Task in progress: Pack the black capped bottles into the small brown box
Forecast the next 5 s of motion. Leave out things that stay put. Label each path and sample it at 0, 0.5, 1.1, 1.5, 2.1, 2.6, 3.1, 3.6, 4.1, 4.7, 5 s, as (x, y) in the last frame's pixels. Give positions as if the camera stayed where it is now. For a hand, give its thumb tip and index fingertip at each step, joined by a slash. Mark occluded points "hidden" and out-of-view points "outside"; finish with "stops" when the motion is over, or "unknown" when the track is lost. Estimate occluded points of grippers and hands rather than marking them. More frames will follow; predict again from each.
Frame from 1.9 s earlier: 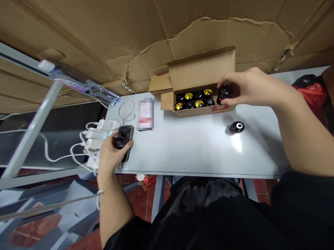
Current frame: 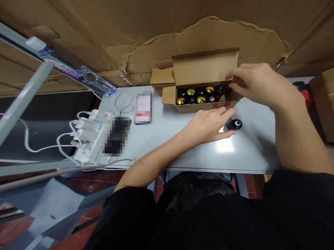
black bottle-shaped socket with red switch: (235, 125) (219, 120) (205, 115) (204, 99) (207, 90) (208, 87) (205, 87) (229, 93) (222, 98) (218, 101) (218, 101)
left hand: (232, 131)/(232, 117) (223, 130)/(226, 115) (211, 120)/(208, 112) (204, 107)/(202, 86) (209, 97)/(209, 84) (208, 96)/(209, 82) (209, 94)/(209, 83) unknown
right hand: (233, 84)/(225, 84) (222, 91)/(217, 90) (213, 109)/(212, 104) (206, 113)/(207, 102) (209, 97)/(207, 89) (206, 92)/(204, 83) (206, 93)/(204, 79) (229, 97)/(226, 91) (223, 102)/(219, 100) (227, 92)/(227, 92) (228, 101)/(224, 105)

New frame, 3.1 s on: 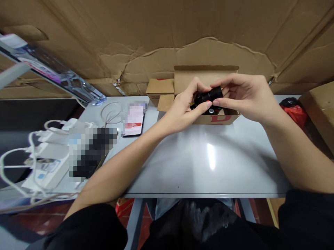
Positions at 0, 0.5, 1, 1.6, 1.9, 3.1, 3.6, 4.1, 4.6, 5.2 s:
black bottle-shaped socket with red switch: (209, 96) (230, 104) (223, 109) (219, 112) (219, 112) (219, 112) (219, 112) (219, 112) hidden hidden
right hand: (210, 102)/(206, 89) (230, 109)/(227, 103) (224, 114)/(219, 112) (228, 104)/(227, 104) (228, 112)/(225, 117) (235, 106)/(236, 91) (230, 108)/(242, 54) (230, 111)/(230, 93) (224, 113)/(214, 100) (200, 127)/(196, 97)

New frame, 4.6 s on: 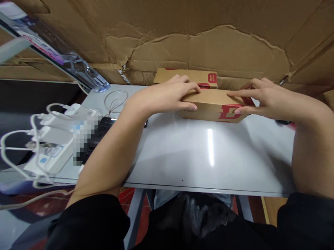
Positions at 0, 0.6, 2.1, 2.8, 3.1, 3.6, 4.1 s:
small brown box with red print: (217, 106) (211, 106) (244, 86) (259, 85) stops
small brown box with red print: (188, 78) (188, 78) (192, 108) (201, 103) (203, 103) stops
left hand: (195, 108)/(198, 95) (200, 109)/(193, 99) (180, 118)/(190, 109) (188, 108)/(174, 88) (181, 107)/(168, 91) (177, 102)/(169, 93) (181, 111)/(174, 94)
right hand: (234, 109)/(224, 95) (208, 122)/(205, 91) (242, 95)/(238, 78) (222, 109)/(214, 94) (224, 107)/(216, 89) (227, 102)/(216, 96) unknown

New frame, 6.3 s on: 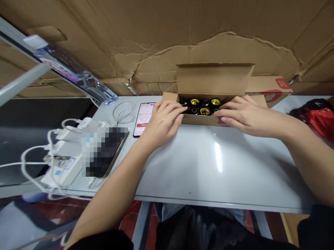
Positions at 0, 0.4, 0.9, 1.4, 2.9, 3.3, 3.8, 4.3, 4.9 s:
black bottle-shaped socket with red switch: (184, 110) (181, 107) (181, 108) (177, 111) (179, 131) hidden hidden hidden hidden
black bottle-shaped socket with red switch: (216, 111) (218, 111) (220, 109) (222, 109) (195, 130) (190, 134) (182, 132) stops
black bottle-shaped socket with red switch: (205, 111) (205, 111) (205, 111) (205, 111) (205, 111) (205, 111) (205, 111) (204, 111) (210, 106)
left hand: (180, 115)/(187, 109) (174, 110)/(176, 100) (183, 115)/(179, 98) (182, 115)/(176, 104) (179, 134)/(182, 127) (186, 140)/(190, 128) (188, 131)/(192, 125) (197, 124)/(197, 108) (197, 124)/(197, 113)
right hand: (221, 120)/(213, 119) (221, 114)/(212, 111) (219, 113)/(209, 103) (221, 109)/(212, 102) (207, 128)/(194, 123) (201, 135)/(192, 133) (210, 123)/(200, 117) (207, 123)/(199, 116) (214, 113)/(208, 101)

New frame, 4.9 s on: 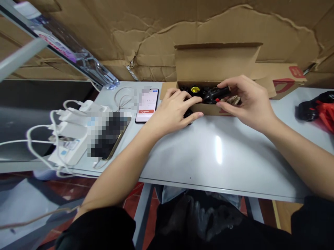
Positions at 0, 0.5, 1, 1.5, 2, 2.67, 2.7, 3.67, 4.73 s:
black bottle-shaped socket with red switch: hidden (189, 96) (195, 112) (196, 118) stops
black bottle-shaped socket with red switch: (216, 94) (220, 92) (226, 88) (220, 106) (211, 121) stops
black bottle-shaped socket with red switch: (217, 90) (217, 90) (217, 90) (217, 90) (217, 90) (217, 92) (217, 92) (194, 112) (172, 128)
left hand: (201, 113)/(201, 101) (191, 102)/(190, 83) (200, 122)/(200, 107) (197, 126)/(203, 116) (183, 130)/(182, 90) (186, 118)/(177, 112) (186, 118)/(178, 112) (201, 125)/(195, 99) (172, 133)/(170, 120)

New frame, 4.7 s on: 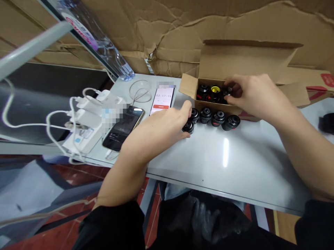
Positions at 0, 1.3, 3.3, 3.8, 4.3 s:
black bottle-shaped socket with red switch: (227, 92) (203, 128) (219, 133) stops
black bottle-shaped socket with red switch: (215, 92) (220, 95) (224, 133) stops
black bottle-shaped socket with red switch: (203, 92) (203, 92) (205, 84) (210, 86) (245, 132)
left hand: (186, 131)/(187, 118) (207, 124)/(193, 106) (214, 115)/(208, 95) (218, 143)/(219, 108) (224, 139)/(227, 113)
right hand: (227, 97)/(221, 88) (223, 90)/(211, 88) (202, 88)/(204, 86) (209, 88)/(212, 85) (251, 136)/(252, 132)

